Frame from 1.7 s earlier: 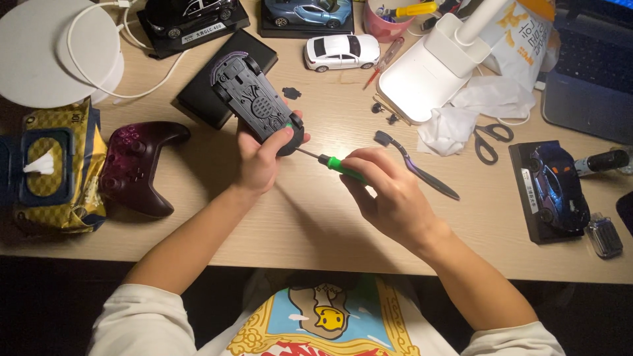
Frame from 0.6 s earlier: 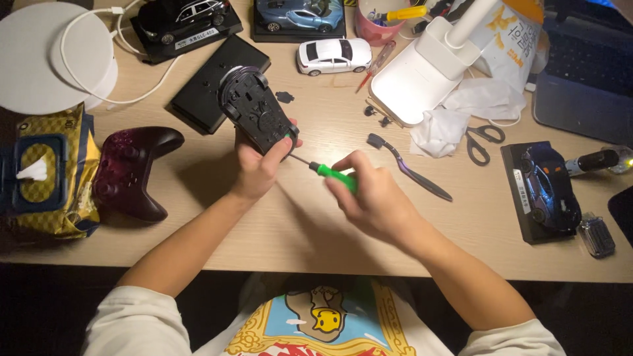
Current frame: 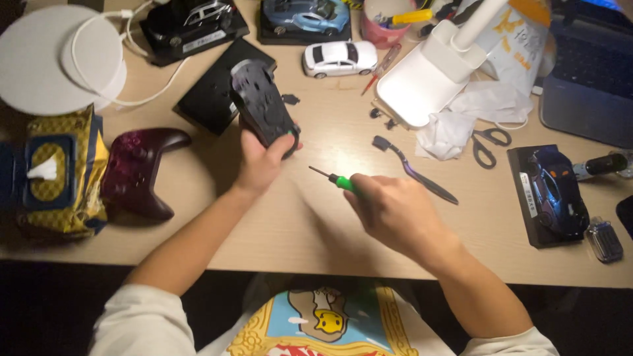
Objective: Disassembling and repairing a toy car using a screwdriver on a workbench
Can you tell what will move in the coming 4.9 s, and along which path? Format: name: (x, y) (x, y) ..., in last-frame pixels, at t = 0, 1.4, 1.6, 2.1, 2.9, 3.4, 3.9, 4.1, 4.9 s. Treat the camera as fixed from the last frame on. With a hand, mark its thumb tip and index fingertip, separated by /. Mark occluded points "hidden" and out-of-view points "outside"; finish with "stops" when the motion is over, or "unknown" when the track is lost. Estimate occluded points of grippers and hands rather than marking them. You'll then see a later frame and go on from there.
dark purple toy car: (263, 105) (288, 120) (290, 123) (289, 121) (293, 131) (295, 132) (289, 127) (284, 128) (294, 128)
green-handled screwdriver: (344, 183) (326, 167) (330, 165) (330, 171) (333, 175) (333, 179) (330, 174) (324, 176) (333, 176)
left hand: (293, 131)/(289, 118) (302, 143)/(288, 132) (302, 147)/(287, 131) (297, 143)/(278, 111) (300, 153)/(281, 118) (297, 154)/(285, 117) (293, 149)/(278, 116) (290, 147)/(273, 112) (294, 154)/(280, 117)
right hand: (349, 196)/(349, 185) (339, 174)/(330, 164) (345, 174)/(337, 160) (336, 178)/(338, 171) (339, 173)/(339, 176) (332, 185)/(332, 188) (333, 179)/(332, 174) (326, 174)/(328, 184) (339, 183)/(337, 174)

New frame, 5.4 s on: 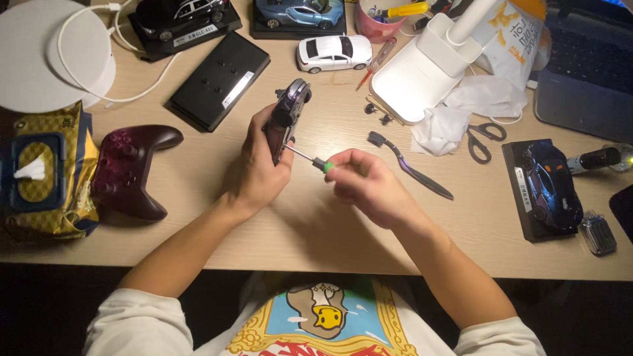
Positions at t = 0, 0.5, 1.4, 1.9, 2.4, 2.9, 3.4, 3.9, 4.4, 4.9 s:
green-handled screwdriver: (326, 167) (325, 171) (322, 174) (342, 169) (343, 152) (335, 154) (334, 154) (336, 155) (336, 157) (339, 153)
left hand: (287, 145)/(273, 106) (286, 143)/(272, 105) (287, 145)/(270, 108) (299, 140)/(271, 101) (295, 130)/(275, 103) (293, 133)/(277, 113) (291, 134)/(276, 114) (297, 138)/(281, 111) (297, 140)/(285, 111) (296, 138)/(280, 107)
right hand: (328, 171)/(328, 165) (323, 180)/(332, 172) (324, 177)/(323, 179) (340, 182)/(348, 147) (343, 157)/(343, 148) (339, 161)/(338, 151) (338, 161)/(337, 153) (339, 164)/(340, 158) (337, 165)/(344, 159) (342, 161)/(342, 148)

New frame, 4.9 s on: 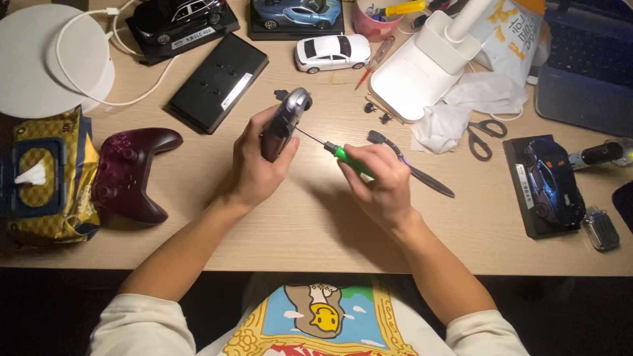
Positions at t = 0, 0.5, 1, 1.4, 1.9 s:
green-handled screwdriver: (338, 152) (336, 154) (337, 159) (331, 164) (335, 160)
right hand: (341, 160)/(341, 148) (339, 166)/(345, 156) (339, 171)/(346, 156) (332, 162)/(329, 166) (341, 160)/(337, 164)

